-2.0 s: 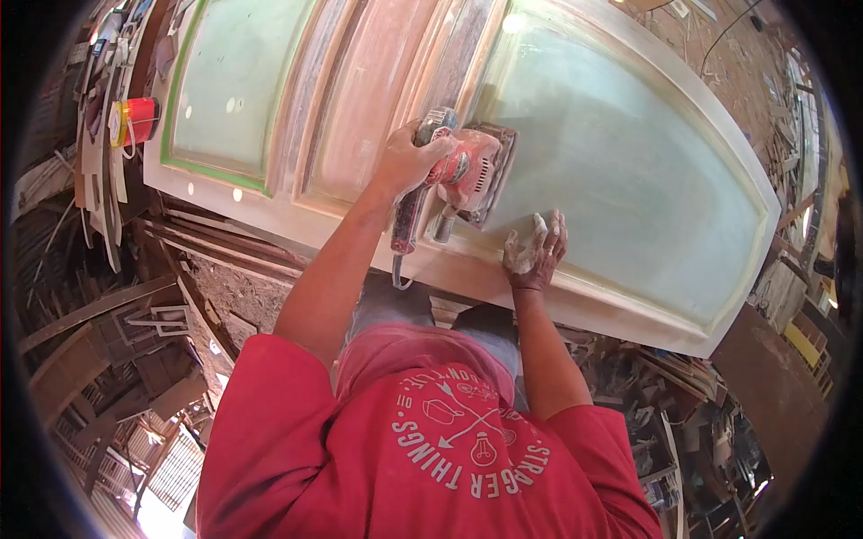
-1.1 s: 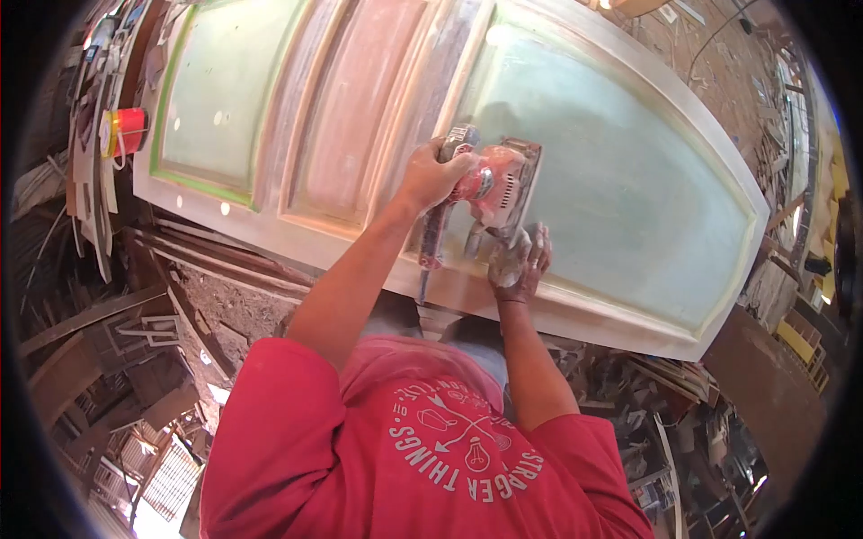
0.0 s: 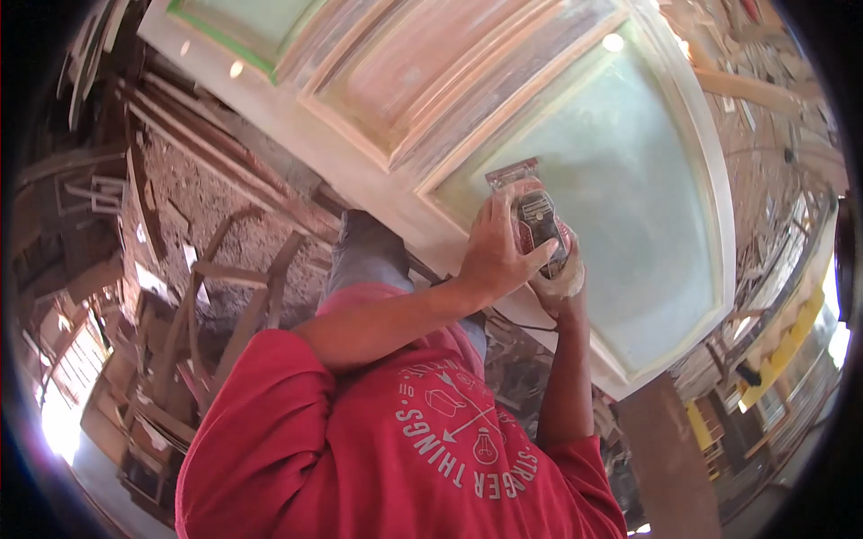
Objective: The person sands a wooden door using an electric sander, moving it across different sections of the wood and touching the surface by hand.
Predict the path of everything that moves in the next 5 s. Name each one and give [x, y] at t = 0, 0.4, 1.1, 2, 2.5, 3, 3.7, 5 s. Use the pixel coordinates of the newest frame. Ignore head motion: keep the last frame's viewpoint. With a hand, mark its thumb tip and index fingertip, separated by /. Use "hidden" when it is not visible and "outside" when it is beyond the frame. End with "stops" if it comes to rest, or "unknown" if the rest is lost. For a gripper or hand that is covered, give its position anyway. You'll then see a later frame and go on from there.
red electric sander: [530, 218] [520, 248] [507, 263] [482, 239] [478, 239] [478, 240] [554, 302] [524, 279]
left hand: [553, 238]/[528, 196] [557, 252]/[541, 247] [522, 267]/[511, 264] [485, 252]/[480, 243] [480, 256]/[473, 246] [479, 260]/[470, 251] [555, 327]/[549, 316] [505, 281]/[506, 277]
right hand: [520, 265]/[557, 221] [525, 295]/[554, 247] [500, 304]/[526, 253] [473, 284]/[500, 233] [477, 286]/[500, 234] [465, 287]/[500, 235] [536, 339]/[566, 300] [497, 311]/[529, 263]

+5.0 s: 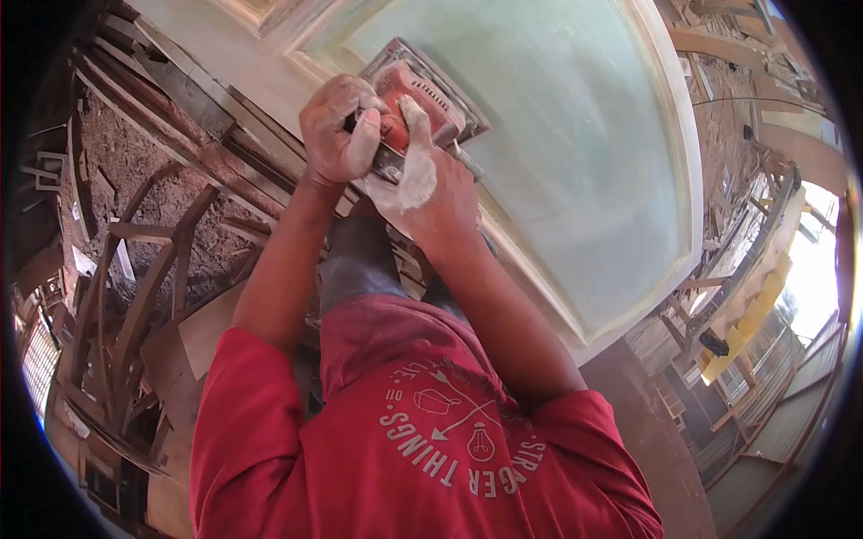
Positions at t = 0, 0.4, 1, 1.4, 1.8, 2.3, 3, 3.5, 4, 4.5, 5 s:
red electric sander: [407, 116] [516, 230] [551, 284] [523, 242] [472, 183] [419, 112] [545, 243] [586, 313] [580, 303] [579, 307] [582, 310]
left hand: [371, 106]/[376, 106] [506, 242]/[506, 236] [548, 300]/[548, 295] [514, 260]/[515, 254] [458, 198]/[457, 190] [374, 102]/[382, 98] [530, 246]/[529, 240] [585, 329]/[585, 324] [584, 325]/[582, 324] [590, 322]/[586, 321] [593, 320]/[589, 320]
right hand: [372, 176]/[418, 102] [487, 269]/[523, 220] [527, 316]/[558, 278] [495, 283]/[530, 237] [442, 238]/[484, 178] [376, 171]/[415, 102] [506, 285]/[539, 233] [567, 340]/[589, 309] stops

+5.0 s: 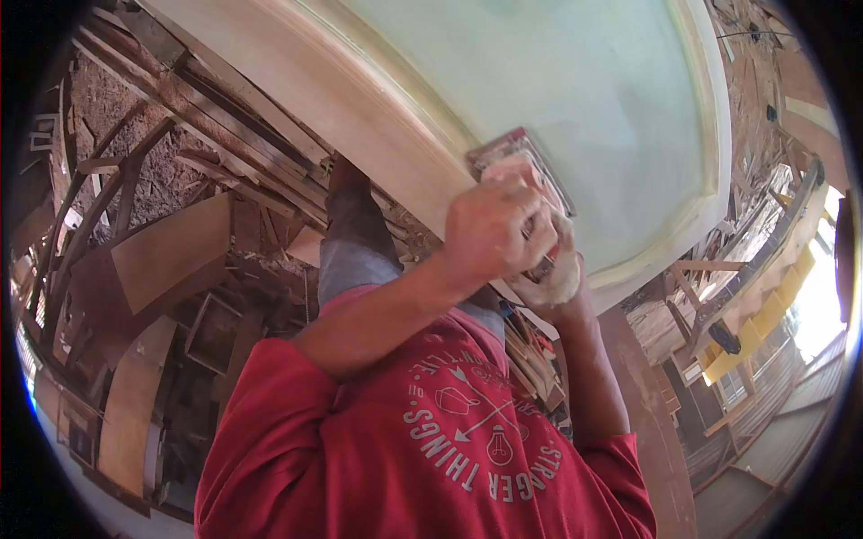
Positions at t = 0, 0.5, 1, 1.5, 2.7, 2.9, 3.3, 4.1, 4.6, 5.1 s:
red electric sander: [526, 199] [523, 199] [521, 199] [522, 203] [488, 157] [459, 126] [434, 96] [419, 81] [396, 71] [373, 62]
left hand: [545, 213]/[534, 212] [539, 206]/[529, 210] [529, 214]/[518, 212] [532, 219]/[523, 218] [506, 154]/[488, 154] [479, 119]/[458, 120] [450, 89]/[436, 86] [431, 58]/[417, 61] unknown
right hand: [506, 274]/[550, 207] [502, 270]/[545, 203] [491, 270]/[538, 206] [500, 274]/[544, 209] [467, 233]/[511, 164] [438, 205]/[485, 131] [417, 175]/[463, 101] [397, 161]/[438, 76] unknown

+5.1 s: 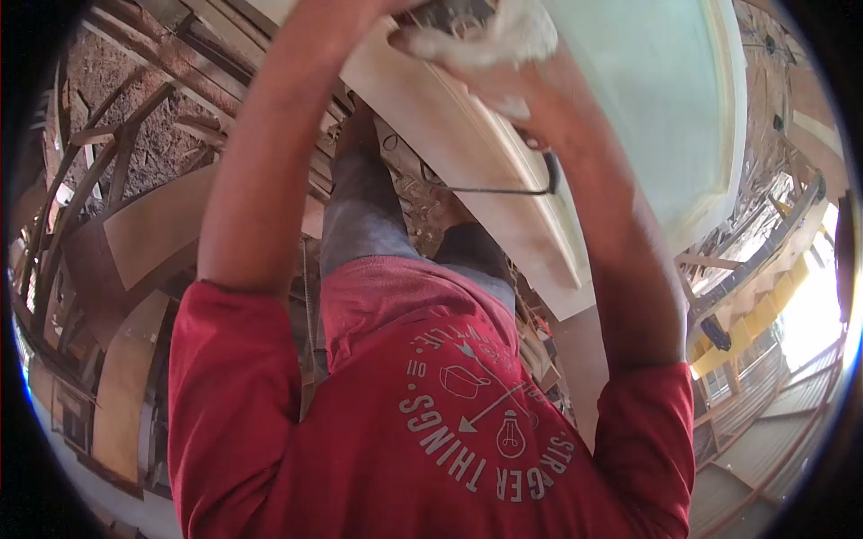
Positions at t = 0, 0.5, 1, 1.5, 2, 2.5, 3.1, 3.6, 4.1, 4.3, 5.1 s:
red electric sander: [452, 13] [591, 220] [602, 257] [592, 196] [604, 268] [603, 274] [601, 250] [618, 297] [611, 269] [602, 244] [606, 291]
left hand: outside [615, 206]/[582, 201] [629, 257]/[612, 252] [610, 160]/[585, 152] [627, 282]/[611, 270] [623, 291]/[613, 282] [595, 230]/[578, 234] [617, 303]/[608, 304] [606, 272]/[597, 276] [592, 245]/[578, 246] [598, 302]/[593, 303]
right hand: [423, 68]/outside [562, 263]/[600, 203] [582, 297]/[615, 247] [569, 236]/[581, 184] [578, 305]/[613, 258] [577, 311]/[612, 274] [568, 296]/[606, 252] [583, 328]/[616, 291] [568, 309]/[609, 263] [552, 288]/[597, 238] [566, 322]/[605, 286]

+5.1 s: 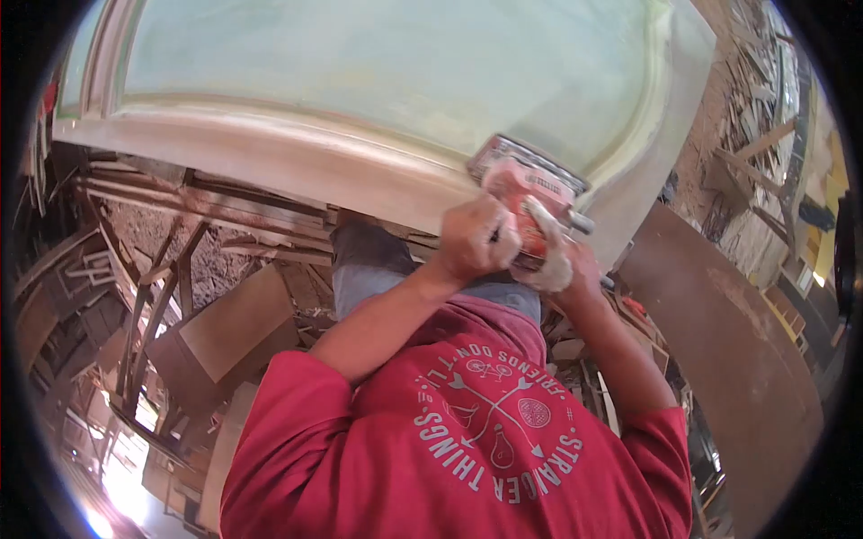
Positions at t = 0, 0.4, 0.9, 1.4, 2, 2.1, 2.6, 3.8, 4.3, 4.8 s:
red electric sander: [527, 202] [510, 192] [355, 136] [363, 137] [482, 180] [468, 172] [367, 144] [332, 134] [302, 124] [177, 105]
left hand: [509, 219]/[501, 225] [492, 212]/[483, 216] [301, 152]/[310, 160] [313, 151]/[320, 164] [464, 201]/[451, 208] [447, 194]/[435, 200] [329, 166]/[325, 176] [301, 156]/[296, 164] [284, 149]/[275, 153] [159, 126]/[157, 133]
right hand: [513, 271]/[531, 198] [499, 262]/[514, 188] [343, 214]/[352, 143] [356, 217]/[366, 141] [476, 255]/[490, 177] [463, 250]/[476, 170] [364, 240]/[385, 137] [332, 219]/[339, 131] [312, 206]/[319, 121] [183, 174]/[188, 101]

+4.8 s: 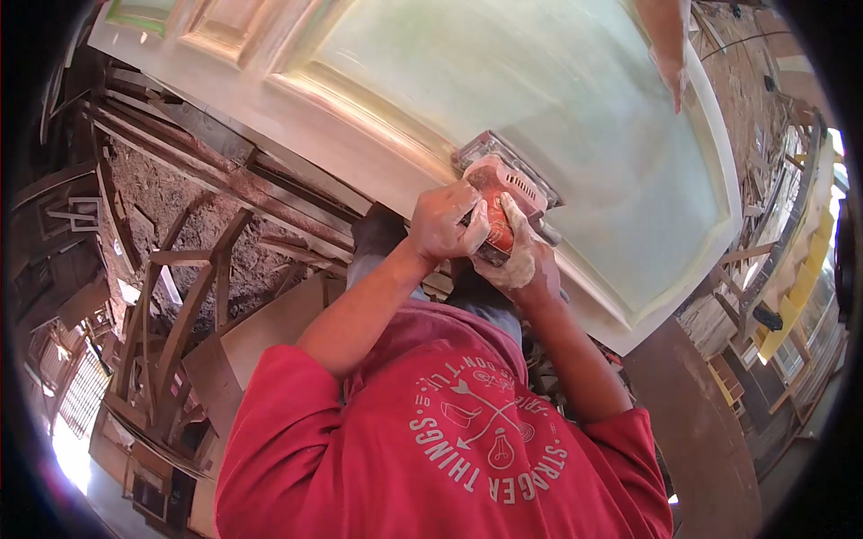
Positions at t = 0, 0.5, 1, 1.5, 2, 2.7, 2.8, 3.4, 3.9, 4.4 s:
red electric sander: [503, 194] [383, 113] [340, 85] [420, 140] [527, 220] [406, 129] [380, 111] [303, 71] [307, 75] [370, 105]
left hand: [479, 205]/[472, 210] [354, 121]/[350, 131] [297, 89]/[298, 100] [389, 149]/[386, 158] [513, 236]/[503, 236] [378, 139]/[372, 144] [351, 121]/[344, 129] [272, 79]/[272, 86] [279, 86]/[279, 90] [329, 109]/[327, 117]
right hand: [470, 258]/[508, 195] [363, 192]/[400, 118] [309, 160]/[344, 93] [396, 212]/[430, 147] [498, 274]/[535, 218] [383, 203]/[420, 132] [358, 188]/[396, 118] [284, 142]/[317, 72] [292, 148]/[324, 74] [347, 178]/[377, 111]

